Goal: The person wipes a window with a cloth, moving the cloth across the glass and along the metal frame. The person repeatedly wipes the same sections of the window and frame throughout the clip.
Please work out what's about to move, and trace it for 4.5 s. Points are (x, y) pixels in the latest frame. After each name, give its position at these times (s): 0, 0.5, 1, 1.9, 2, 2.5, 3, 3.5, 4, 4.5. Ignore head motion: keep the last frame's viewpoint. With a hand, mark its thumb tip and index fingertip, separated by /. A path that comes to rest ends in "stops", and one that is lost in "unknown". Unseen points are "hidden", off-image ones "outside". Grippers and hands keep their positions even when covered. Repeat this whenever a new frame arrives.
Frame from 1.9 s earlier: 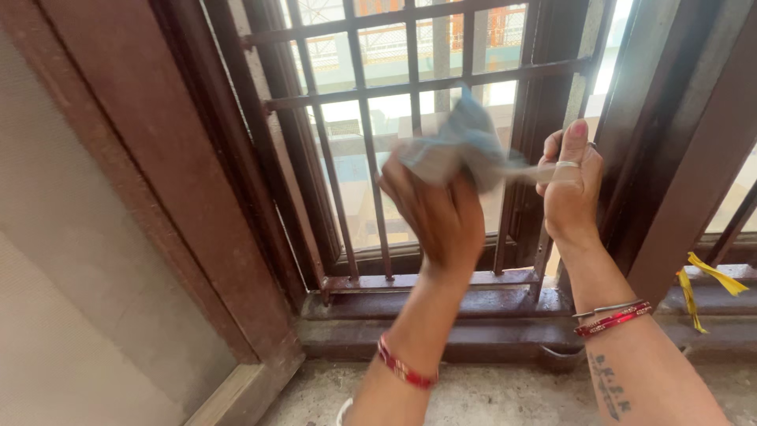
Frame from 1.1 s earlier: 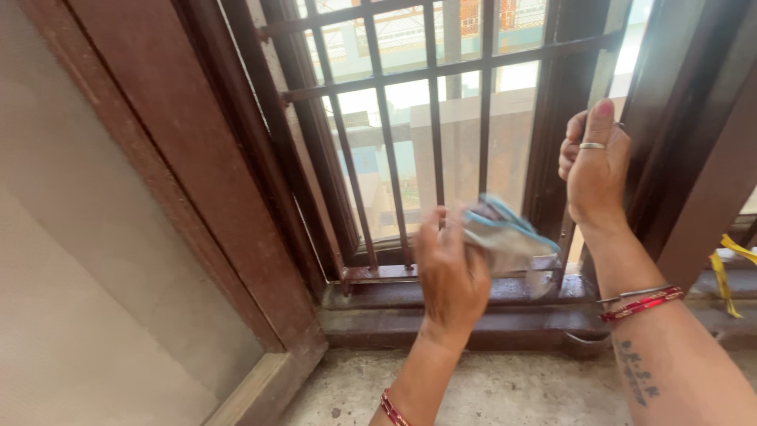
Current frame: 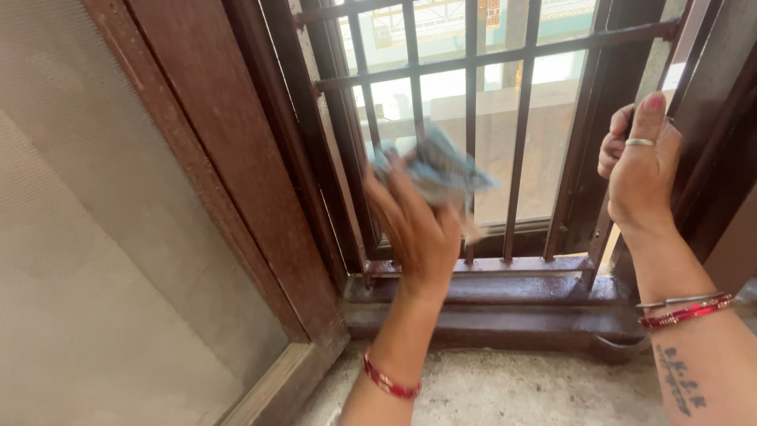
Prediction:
blue and grey cleaning cloth: (433, 168) (445, 205) (394, 134) (340, 133) (338, 101) (375, 249) (380, 222) (377, 250) (390, 150) (450, 110)
left hand: (446, 185)/(411, 159) (455, 217)/(415, 197) (407, 162)/(351, 130) (379, 143)/(285, 111) (365, 116)/(280, 80) (375, 253)/(330, 227) (394, 266)/(338, 212) (338, 166)/(296, 145) (361, 126)/(328, 146) (363, 125)/(327, 144)
right hand: (664, 97)/(618, 139) (662, 96)/(613, 137) (656, 98)/(611, 139) (655, 99)/(613, 138) (651, 97)/(611, 139) (617, 118)/(600, 132) (393, 214)/(384, 197) (381, 240)/(359, 223) (387, 163)/(370, 148) (449, 148)/(427, 131)

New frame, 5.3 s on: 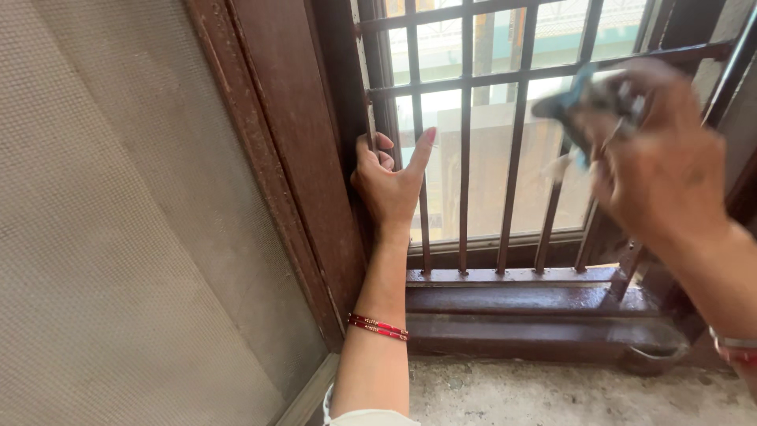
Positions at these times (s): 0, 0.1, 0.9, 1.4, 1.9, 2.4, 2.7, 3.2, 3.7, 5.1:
blue and grey cleaning cloth: (587, 106) (574, 97) (615, 114) (644, 158) (657, 181) (728, 113) outside (683, 96) (666, 16) (557, 142)
right hand: (587, 149)/(580, 130) (577, 147)/(579, 115) (618, 163)/(631, 128) (683, 206)/(670, 193) (640, 223)/(656, 194) (718, 145)/(721, 120) (734, 30)/(729, 7) (674, 133)/(679, 117) (650, 73)/(668, 49) (603, 192)/(590, 179)

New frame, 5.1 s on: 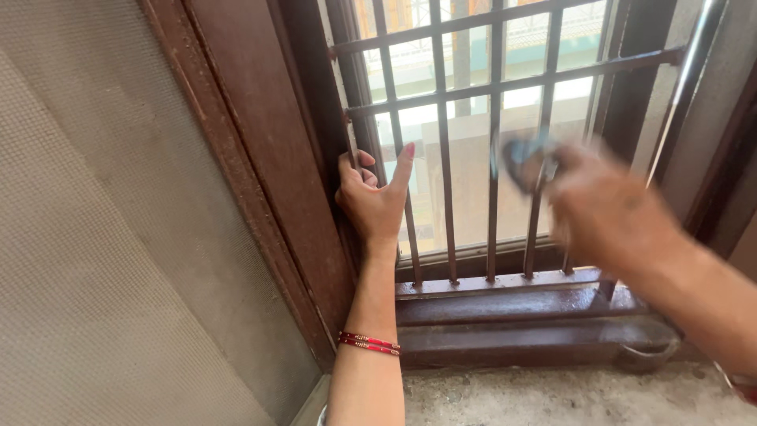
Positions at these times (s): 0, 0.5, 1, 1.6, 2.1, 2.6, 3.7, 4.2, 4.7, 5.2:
blue and grey cleaning cloth: (526, 160) (539, 117) (463, 95) (427, 222) (405, 191) (419, 140) (475, 265) (524, 185) (593, 123) (559, 239)
left hand: (414, 148)/(373, 165) (414, 152)/(377, 167) (411, 148)/(372, 167) (342, 154)/(366, 162) (342, 156)/(364, 171) (397, 153)/(366, 168) (407, 156)/(370, 172) stops
right hand: (572, 206)/(560, 195) (509, 168)/(517, 171) (483, 141)/(459, 122) (439, 257)/(434, 236) (412, 227)/(386, 202) (433, 185)/(408, 152) (488, 295)/(485, 273) (509, 222)/(521, 184) (575, 180)/(598, 142) (567, 270)/(552, 251)

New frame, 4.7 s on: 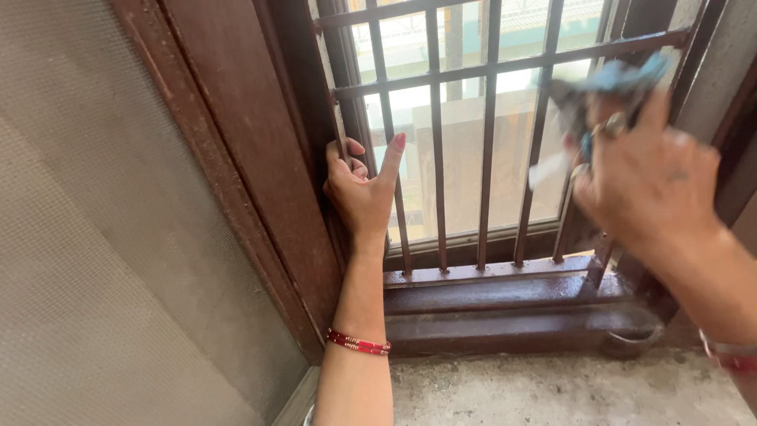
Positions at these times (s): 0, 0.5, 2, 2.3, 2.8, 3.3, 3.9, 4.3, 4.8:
blue and grey cleaning cloth: (601, 101) (558, 225) (445, 225) (386, 114) (386, 200) (385, 179) (431, 241) (434, 266) (387, 106)
left hand: (404, 137)/(364, 155) (402, 140)/(363, 155) (413, 228)/(403, 184) (374, 123)/(341, 64) (385, 213)/(336, 178) (392, 174)/(363, 149) (422, 230)/(403, 217) (425, 264)/(406, 260) (404, 114)/(398, 96)
right hand: (579, 163)/(605, 122) (566, 257)/(550, 238) (572, 266)/(609, 195) (635, 144)/(641, 137) (643, 139)/(632, 177) (640, 139)/(634, 177) (638, 142)/(630, 177) (646, 141)/(635, 180) (635, 142)/(629, 175)

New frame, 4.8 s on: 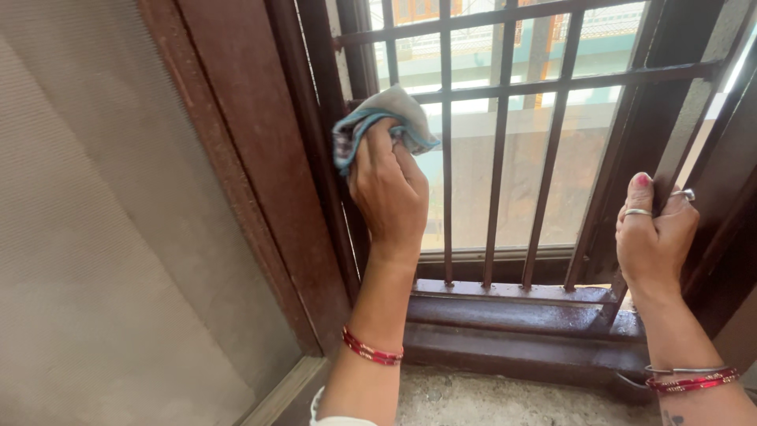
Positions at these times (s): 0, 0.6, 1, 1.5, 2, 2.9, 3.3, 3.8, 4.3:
blue and grey cleaning cloth: (383, 121) (398, 265) (434, 176) (443, 251) (505, 134) (560, 149) (529, 266) (607, 138) (560, 275)
left hand: (399, 129)/(393, 112) (416, 274)/(402, 251) (474, 205)/(451, 185) (453, 269)/(456, 252) (520, 177)/(518, 121) (583, 205)/(581, 157) (553, 278)/(546, 271) (658, 182)/(626, 112) (559, 304)/(559, 254)
right hand: (638, 172)/(630, 206) (636, 176)/(627, 211) (640, 176)/(632, 213) (639, 176)/(630, 207) (649, 176)/(638, 211) (686, 179)/(633, 207) (681, 182)/(630, 209) stops

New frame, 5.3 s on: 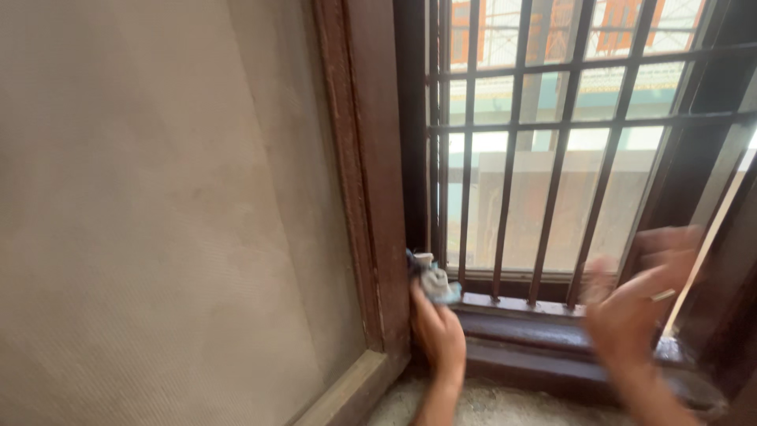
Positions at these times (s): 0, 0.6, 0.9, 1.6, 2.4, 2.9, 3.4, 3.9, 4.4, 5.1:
blue and grey cleaning cloth: (433, 279) (481, 147) (456, 274) (493, 280) (530, 289) (581, 230) (642, 180) (636, 262) (660, 276) (654, 210)
left hand: (439, 298)/(431, 274) (448, 214)/(416, 186) (454, 155)/(440, 162) (479, 163)/(440, 197) (479, 165)/(437, 199) (476, 165)/(440, 197) (471, 172)/(444, 197) stops
right hand: (598, 262)/(647, 238) (484, 181)/(478, 149) (474, 284)/(465, 275) (523, 291)/(491, 277) (556, 290)/(537, 287) (598, 261)/(582, 227) (670, 220)/(663, 173) (674, 289)/(649, 266) (670, 311)/(676, 266) (656, 253)/(661, 214)

